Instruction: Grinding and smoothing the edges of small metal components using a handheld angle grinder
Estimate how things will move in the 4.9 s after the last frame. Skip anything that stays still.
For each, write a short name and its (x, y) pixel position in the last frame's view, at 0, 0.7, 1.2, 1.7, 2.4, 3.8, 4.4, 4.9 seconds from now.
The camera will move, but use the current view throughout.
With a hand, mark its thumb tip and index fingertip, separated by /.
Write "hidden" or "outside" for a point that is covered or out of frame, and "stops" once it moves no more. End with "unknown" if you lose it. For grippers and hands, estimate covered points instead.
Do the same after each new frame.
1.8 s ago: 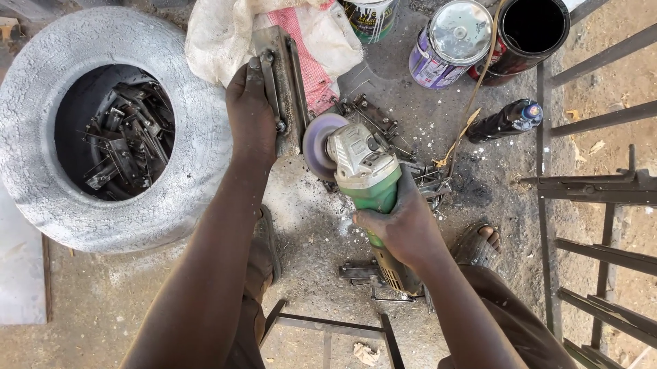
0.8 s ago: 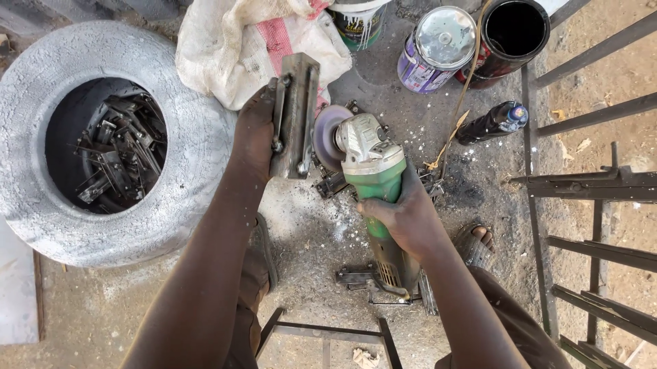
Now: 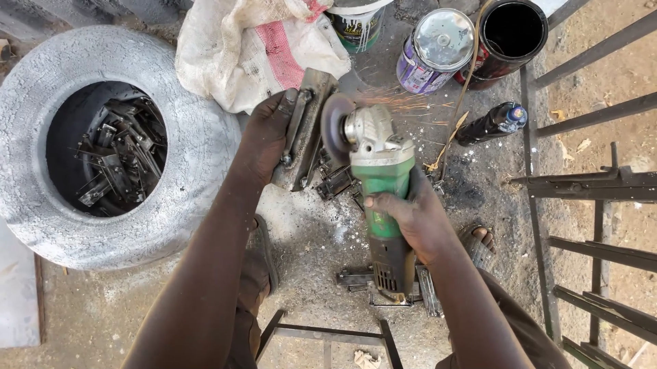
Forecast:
green angle grinder: (382, 182) (387, 179) (387, 182) (375, 196) (423, 163) (419, 166) (407, 169) (401, 171)
welded metal bracket with rods: (305, 129) (307, 134) (307, 141) (302, 134) (331, 148) (325, 146) (337, 162) (332, 160)
left hand: (295, 89)/(316, 95) (301, 95)/(319, 102) (309, 102)/(325, 106) (299, 98)/(314, 100) (330, 117)/(339, 132) (322, 113)/(330, 128) (329, 109)/(328, 133) (326, 114)/(324, 134)
right hand: (359, 206)/(375, 171) (369, 196)/(378, 168) (365, 205)/(375, 177) (354, 220)/(364, 189) (391, 181)/(431, 148) (397, 184)/(433, 153) (392, 189)/(423, 160) (385, 191)/(419, 164)

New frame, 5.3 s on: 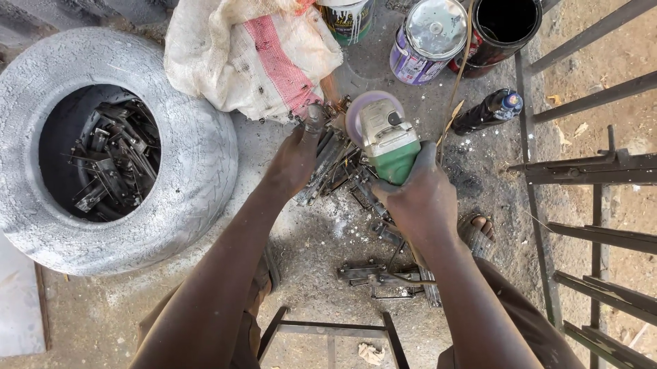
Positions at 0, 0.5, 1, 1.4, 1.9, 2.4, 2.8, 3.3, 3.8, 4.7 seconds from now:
green angle grinder: (394, 163) (396, 161) (394, 164) (394, 165) (408, 158) (423, 155) (429, 157) (441, 170) (411, 180) (406, 182)
welded metal bracket with rods: (326, 159) (325, 161) (325, 161) (330, 165) (328, 159) (321, 160) (332, 160) (345, 150) (339, 150) (335, 150)
left hand: (327, 111)/(332, 131) (325, 115)/(336, 137) (324, 118)/(340, 140) (324, 120)/(343, 142) (320, 118)/(342, 141) (312, 139)/(319, 160) (336, 131)/(335, 147) (326, 116)/(333, 132) (315, 97)/(344, 135) (314, 101)/(347, 128)
right hand: (377, 185)/(411, 158) (380, 182)/(413, 156) (379, 186)/(410, 158) (381, 187)/(410, 157) (392, 178)/(425, 153) (387, 160)/(424, 143) (391, 158)/(428, 146) (404, 179)/(437, 163) (377, 196)/(406, 169) (381, 206)/(405, 171)

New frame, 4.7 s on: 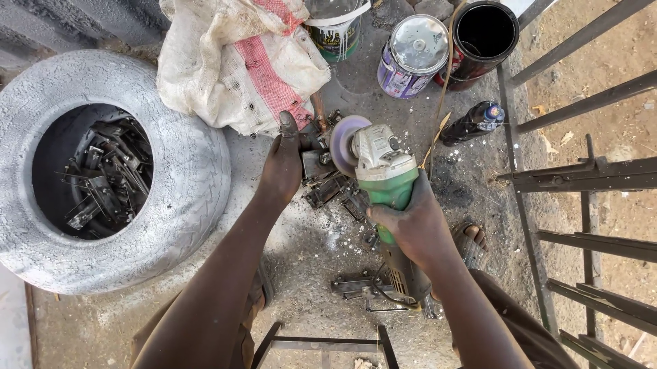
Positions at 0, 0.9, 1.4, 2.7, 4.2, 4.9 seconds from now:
green angle grinder: (388, 192) (387, 192) (386, 195) (418, 179) (405, 184) (409, 182)
welded metal bracket with rods: (320, 162) (314, 159) (317, 163) (327, 157) (315, 148) (328, 157)
left hand: (298, 115)/(332, 140) (282, 113)/(323, 138) (285, 116)/(324, 146) (291, 107)/(321, 144) (272, 100)/(303, 132) (286, 110)/(316, 143)
right hand: (364, 216)/(388, 181) (364, 214)/(390, 177) (356, 218)/(385, 181) (386, 192)/(422, 169) (369, 195)/(401, 171) (379, 193)/(413, 168)

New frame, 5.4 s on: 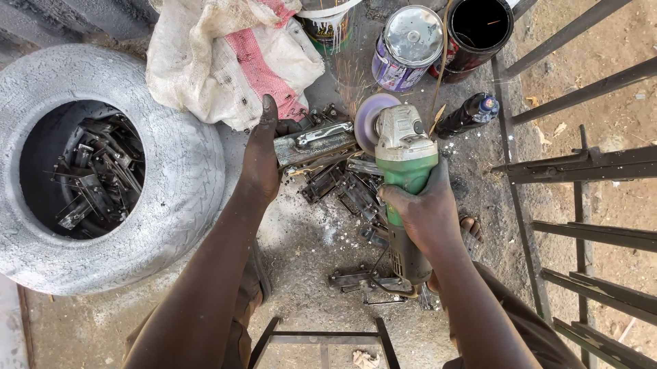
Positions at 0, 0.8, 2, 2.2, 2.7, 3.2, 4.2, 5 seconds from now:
green angle grinder: (407, 174) (412, 173) (404, 174) (402, 174) (405, 179) (402, 184) (390, 187) (387, 189)
welded metal bracket with rods: (316, 146) (323, 156) (321, 162) (320, 162) (318, 158) (313, 155) (312, 158) (309, 160)
left hand: (272, 94)/(307, 125) (282, 104)/(315, 133) (286, 95)/(318, 131) (285, 96)/(316, 132) (283, 103)/(308, 140) (274, 109)/(297, 144) (285, 104)/(319, 135) (281, 107)/(294, 128)
right hand: (376, 190)/(411, 163) (379, 187)/(412, 162) (373, 192)/(405, 159) (373, 192)/(406, 158) (376, 195)/(403, 165) (376, 200)/(400, 172) (366, 212)/(391, 174) (373, 218)/(395, 181)

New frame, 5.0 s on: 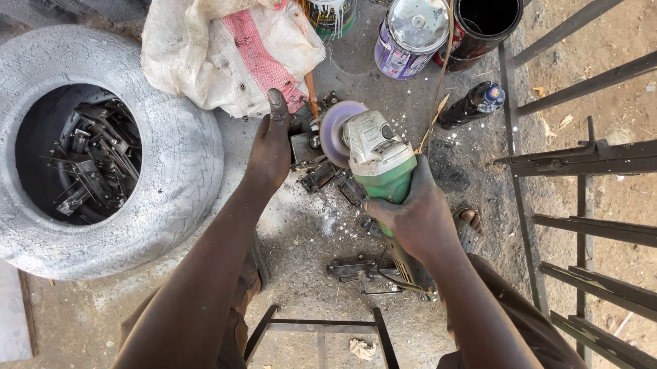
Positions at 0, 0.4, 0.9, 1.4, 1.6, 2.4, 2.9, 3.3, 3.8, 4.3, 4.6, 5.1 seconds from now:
green angle grinder: (386, 180) (386, 181) (385, 181) (390, 180) (388, 180) (387, 179) (383, 181) (390, 176) (390, 172) (394, 170) (403, 166) (441, 155)
welded metal bracket with rods: (307, 149) (310, 151) (313, 157) (317, 157) (314, 156) (315, 155) (314, 155) (318, 154) (318, 149) (324, 148) (318, 136) (311, 111)
left hand: (278, 93)/(292, 115) (281, 93)/(297, 114) (294, 100)/(292, 120) (298, 104)/(318, 133) (301, 100)/(319, 129) (294, 95)/(289, 113) (296, 101)/(294, 120) (295, 97)/(325, 126) (290, 103)/(330, 132) (284, 89)/(307, 114) (292, 96)/(317, 123) (310, 122)/(316, 104)
right hand: (371, 209)/(394, 171) (369, 209)/(395, 169) (365, 208)/(392, 169) (372, 204)/(401, 167) (371, 209)/(397, 168) (373, 207)/(398, 167) (364, 211)/(389, 169) (366, 203)/(396, 163) (370, 200)/(401, 163) (378, 200)/(405, 164) (372, 187)/(409, 153) (401, 166)/(439, 146)

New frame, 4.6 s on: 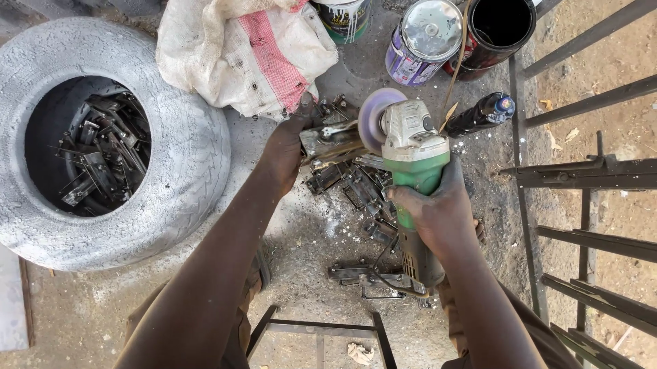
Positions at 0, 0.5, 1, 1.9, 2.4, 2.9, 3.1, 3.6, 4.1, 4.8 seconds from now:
green angle grinder: (416, 173) (454, 164) (404, 176) (400, 186) (425, 174) (410, 175) (392, 186) (387, 201) (381, 211) (386, 212)
welded metal bracket with rods: (332, 140) (326, 115) (318, 127) (275, 108) (333, 148) (332, 146) (324, 138) (289, 111) (284, 107) (281, 104)
left hand: (309, 100)/(331, 128) (324, 127)/(331, 109) (306, 102)/(314, 114) (242, 77)/(275, 86) (325, 106)/(333, 133) (325, 104)/(331, 133) (308, 95)/(330, 121) (259, 83)/(288, 80) (246, 75)/(285, 73) (246, 76)/(281, 75)
right hand: (385, 193)/(421, 161) (414, 173)/(451, 155) (387, 202)/(421, 169) (374, 214)/(406, 179) (393, 189)/(431, 158) (377, 194)/(413, 158) (373, 215)/(400, 173) (374, 231)/(391, 186) (365, 241)/(386, 191) (373, 246)/(390, 203)

